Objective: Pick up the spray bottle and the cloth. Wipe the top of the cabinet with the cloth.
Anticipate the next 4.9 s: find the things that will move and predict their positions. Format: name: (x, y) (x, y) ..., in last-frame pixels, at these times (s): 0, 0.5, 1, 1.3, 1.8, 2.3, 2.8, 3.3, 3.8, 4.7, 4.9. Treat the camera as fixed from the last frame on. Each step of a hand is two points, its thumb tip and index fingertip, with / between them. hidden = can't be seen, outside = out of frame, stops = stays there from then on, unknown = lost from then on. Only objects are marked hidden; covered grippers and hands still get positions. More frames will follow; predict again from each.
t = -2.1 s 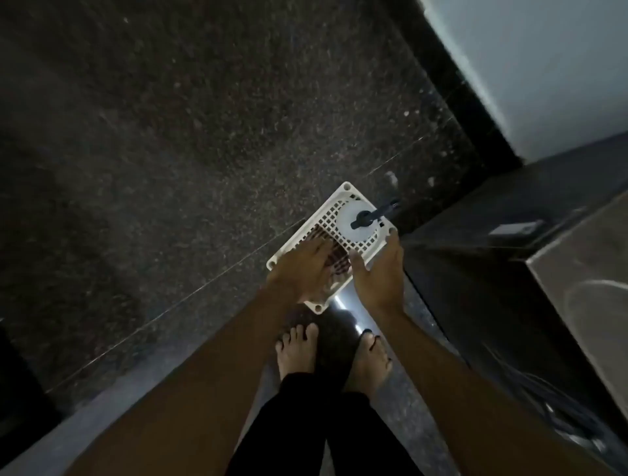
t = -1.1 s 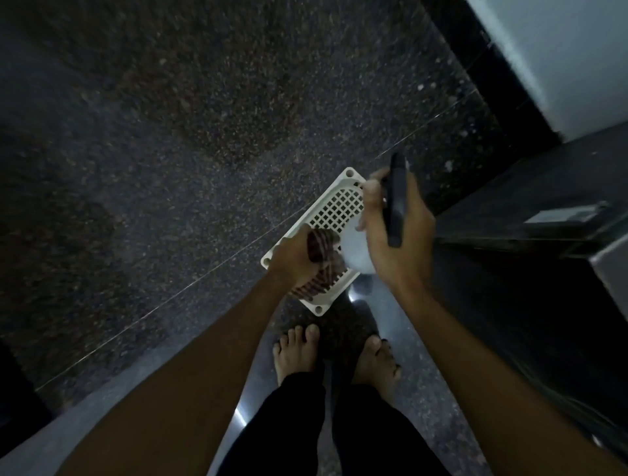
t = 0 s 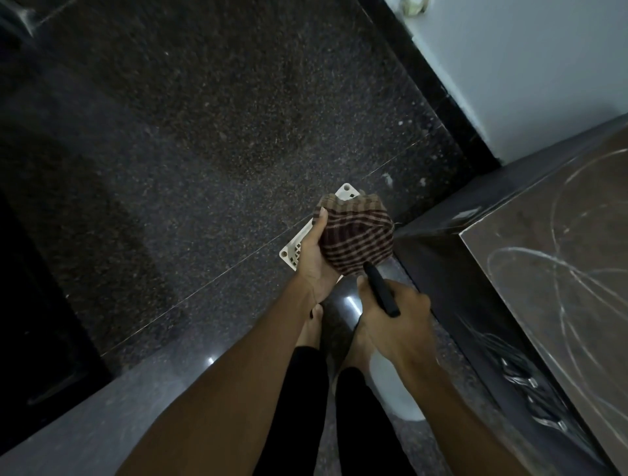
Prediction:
white spray bottle with black nozzle: (394, 358) (397, 359) (395, 351) (387, 343) (388, 332) (380, 317) (368, 227) (360, 222) (354, 219) stops
brown checkered cloth: (355, 234) (352, 231) (355, 237) (351, 237) (345, 239) (339, 238) (303, 233) (317, 238) (336, 243) outside outside
left hand: (326, 211)/(354, 218) (324, 208)/(351, 216) (334, 213)/(355, 222) (331, 214)/(352, 224) (324, 216)/(345, 224) (319, 213)/(339, 224) (283, 219)/(302, 221) unknown
right hand: (361, 280)/(378, 318) (367, 281)/(383, 321) (361, 271)/(374, 313) (360, 268)/(367, 299) (349, 274)/(364, 298) (350, 270)/(358, 283) (360, 206)/(377, 198) unknown

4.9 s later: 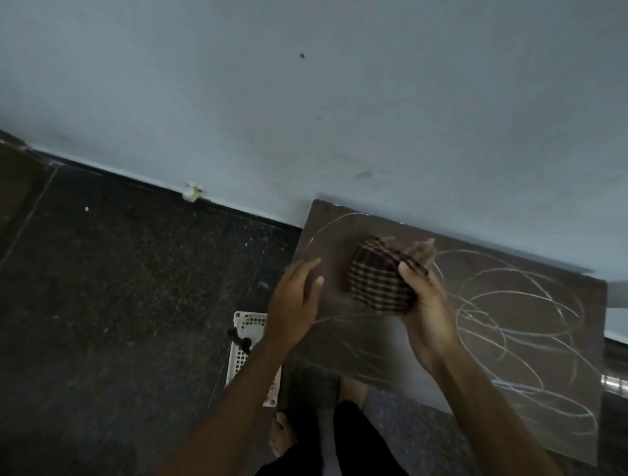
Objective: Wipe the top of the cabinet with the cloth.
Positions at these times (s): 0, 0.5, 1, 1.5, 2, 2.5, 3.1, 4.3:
brown checkered cloth: (387, 275) (341, 227) (335, 219) (322, 254) (316, 253) (329, 249) (307, 287) (293, 300)
left hand: (318, 278)/(317, 261) (293, 242)/(297, 216) (301, 207)/(318, 184) (296, 218)/(326, 196) (315, 236)/(325, 208) (299, 228)/(323, 202) (326, 234)/(338, 206) (326, 228)/(340, 205)
right hand: (400, 266)/(393, 252) (313, 259)/(325, 238) (319, 240)/(333, 202) (316, 285)/(321, 250) (307, 283)/(311, 246) (325, 274)/(324, 238) (305, 323)/(300, 287) (283, 325)/(280, 294)

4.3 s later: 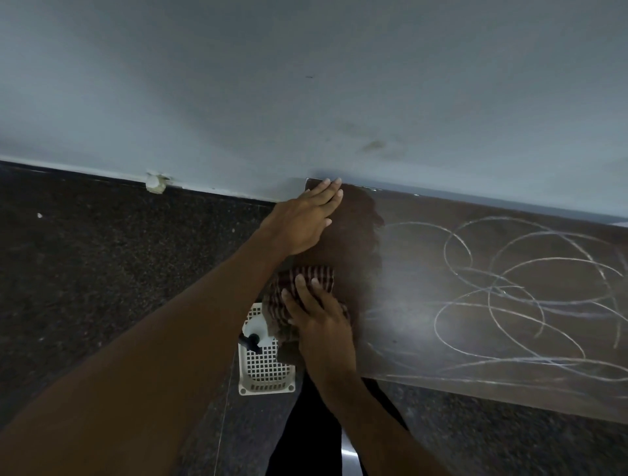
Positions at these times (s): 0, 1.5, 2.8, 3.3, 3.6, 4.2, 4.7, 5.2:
brown checkered cloth: (301, 306) (353, 257) (343, 246) (359, 240) (330, 200) (388, 210) (317, 201) (323, 281)
left hand: (328, 214)/(340, 183) (305, 217)/(329, 186) (334, 220)/(330, 188) (312, 243)/(309, 213) (307, 248)/(300, 217) (312, 249)/(301, 214) (294, 245)/(288, 218) (321, 209)/(322, 181)
right hand: (295, 337)/(285, 302) (365, 283)/(353, 246) (336, 266)/(329, 230) (374, 262)/(372, 221) (342, 209)/(336, 175) (399, 230)/(404, 194) (318, 218)/(323, 180) (349, 302)/(329, 263)

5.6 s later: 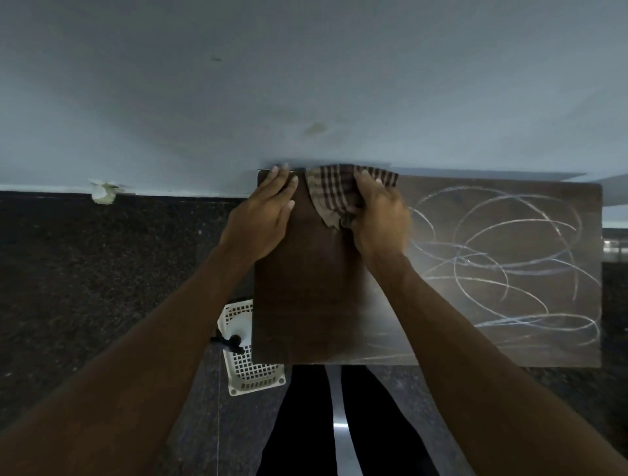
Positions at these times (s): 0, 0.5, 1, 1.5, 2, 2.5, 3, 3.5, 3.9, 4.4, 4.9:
brown checkered cloth: (346, 194) (335, 267) (345, 276) (350, 228) (347, 330) (288, 351) (362, 297) (351, 317) (370, 234) (358, 292) (360, 191)
left hand: (289, 199)/(290, 172) (305, 215)/(291, 174) (320, 255)/(293, 176) (312, 266)/(293, 175) stops
right hand: (364, 212)/(358, 178) (349, 291)/(341, 247) (364, 308)/(356, 258) (363, 244)/(359, 208) (372, 353)/(350, 317) (306, 383)/(285, 355) (375, 323)/(372, 282) (371, 341)/(367, 305) (389, 246)/(386, 213) (385, 319)/(371, 280) (383, 201)/(377, 176)

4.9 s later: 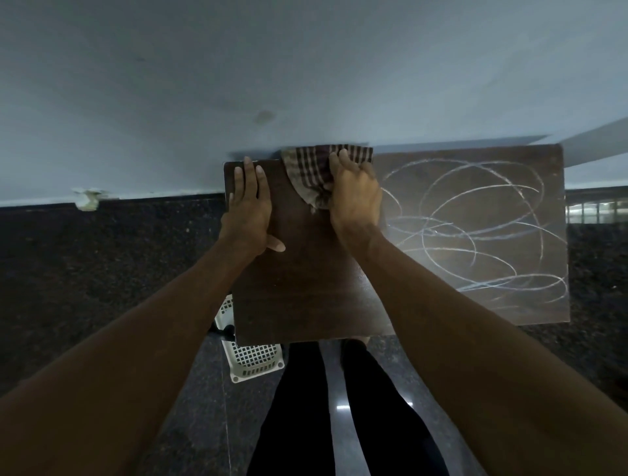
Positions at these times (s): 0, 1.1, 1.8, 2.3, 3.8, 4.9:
brown checkered cloth: (323, 174) (267, 181) (270, 178) (271, 230) (300, 232) (263, 307)
left hand: (284, 252)/(255, 166) (284, 247)/(245, 178) (229, 213)/(210, 178) (250, 204)/(261, 174) (259, 257)/(264, 173) (269, 248)/(265, 173)
right hand: (345, 181)/(338, 157) (284, 198)/(279, 163) (286, 174)/(282, 152) (262, 256)/(261, 217) (319, 253)/(307, 220) (263, 324)/(262, 304)

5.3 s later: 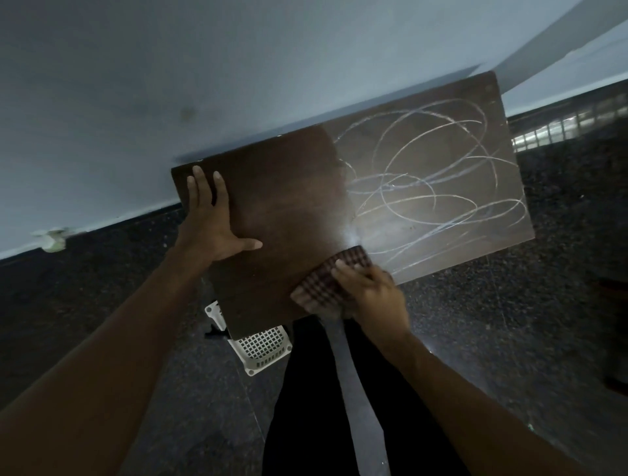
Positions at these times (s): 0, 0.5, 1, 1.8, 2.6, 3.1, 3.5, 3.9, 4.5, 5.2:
brown checkered cloth: (332, 282) (279, 302) (346, 211) (366, 269) (324, 144) (344, 239) (303, 142) (288, 150) (335, 134) (432, 104)
left hand: (263, 248)/(214, 172) (264, 262)/(211, 186) (278, 257)/(230, 182) (280, 257)/(230, 178) (292, 260)/(231, 178) (292, 259)/(229, 178) stops
right hand: (350, 310)/(335, 276) (290, 333)/(284, 300) (362, 237)/(355, 200) (394, 291)/(375, 266) (347, 150)/(336, 118) (373, 266)/(359, 227) (311, 150)/(308, 119) (312, 162)/(300, 128) (343, 142)/(341, 120) (458, 116)/(452, 95)

